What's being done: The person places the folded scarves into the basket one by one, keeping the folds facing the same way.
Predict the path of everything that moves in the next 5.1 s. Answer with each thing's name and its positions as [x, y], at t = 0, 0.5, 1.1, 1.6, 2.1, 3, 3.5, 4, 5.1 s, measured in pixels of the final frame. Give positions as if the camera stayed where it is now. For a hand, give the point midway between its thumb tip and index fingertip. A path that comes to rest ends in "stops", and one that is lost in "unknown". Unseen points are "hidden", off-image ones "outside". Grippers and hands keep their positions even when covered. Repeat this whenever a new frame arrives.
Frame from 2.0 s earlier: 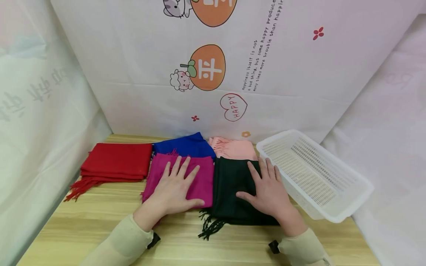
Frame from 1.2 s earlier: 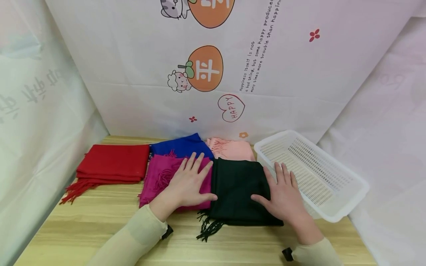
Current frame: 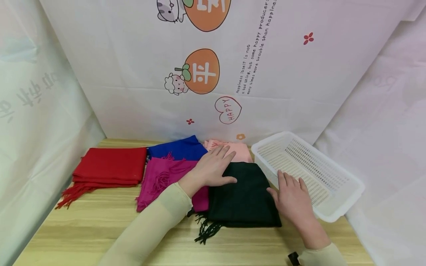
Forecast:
white plastic basket: [307, 176] [307, 176] [307, 176] [307, 177] [307, 177] [307, 177] [306, 176] [303, 170] [300, 166]
left hand: [241, 166] [246, 158] [254, 158] [259, 161] [261, 164] [261, 160] [261, 161] [261, 164] [262, 169]
right hand: [279, 180] [283, 179] [287, 178] [287, 180] [288, 181] [288, 181] [289, 182] [292, 183] [297, 184]

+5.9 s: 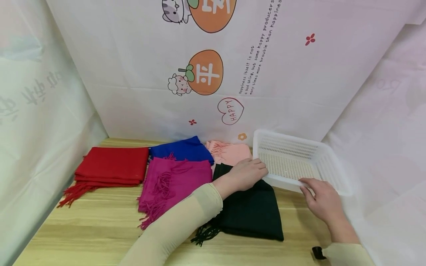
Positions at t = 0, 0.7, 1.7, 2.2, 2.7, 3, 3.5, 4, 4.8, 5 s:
dark green folded scarf: [246, 203] [246, 205] [247, 209] [247, 210] [248, 214] stops
left hand: [267, 174] [270, 177] [275, 184] [277, 187] [277, 188] [278, 189] [280, 191] [280, 192] stops
right hand: [305, 184] [307, 182] [313, 185] [314, 187] [315, 188] [317, 190] stops

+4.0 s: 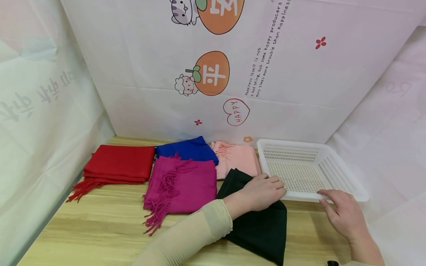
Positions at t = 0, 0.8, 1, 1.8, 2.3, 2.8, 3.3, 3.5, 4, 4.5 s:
left hand: [285, 195] [284, 197] [284, 198] [271, 192] [260, 187] [249, 183] [240, 182] [237, 182] [232, 181] [230, 182]
right hand: [324, 196] [326, 195] [325, 195] [312, 190] [296, 189] [289, 190] [282, 195] [278, 196] [274, 200] [274, 205]

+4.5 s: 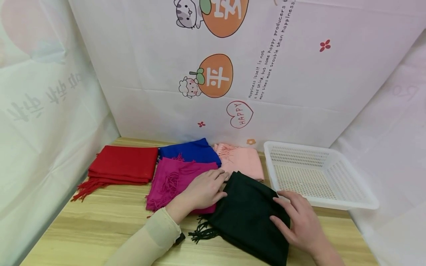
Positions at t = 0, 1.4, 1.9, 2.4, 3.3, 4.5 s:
left hand: [232, 184] [231, 189] [232, 195] [235, 196] [236, 196] [238, 200]
right hand: [276, 208] [276, 216] [278, 217] [282, 215] [284, 214] [279, 216]

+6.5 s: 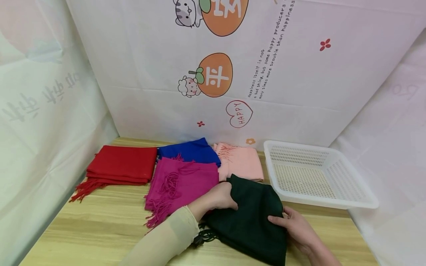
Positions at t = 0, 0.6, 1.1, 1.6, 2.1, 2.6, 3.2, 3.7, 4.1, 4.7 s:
dark green folded scarf: [251, 219] [251, 218] [251, 215] [249, 213] [243, 212] [238, 210] [235, 205] [240, 197] [246, 191] [256, 184]
left hand: [240, 200] [242, 198] [240, 191] [238, 191] [234, 192] [230, 190] [226, 184] [229, 179] [233, 175] [242, 167]
right hand: [274, 212] [274, 209] [275, 205] [274, 202] [269, 203] [265, 200] [262, 194] [267, 187] [272, 182] [281, 175]

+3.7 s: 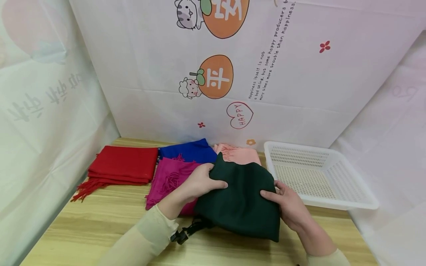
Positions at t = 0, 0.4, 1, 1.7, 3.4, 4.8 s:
dark green folded scarf: [240, 197] [246, 192] [256, 185] [269, 176] [295, 170] [304, 174]
left hand: [229, 179] [233, 176] [242, 167] [253, 160] [275, 156] [285, 160]
right hand: [268, 187] [272, 183] [281, 175] [292, 165] unknown

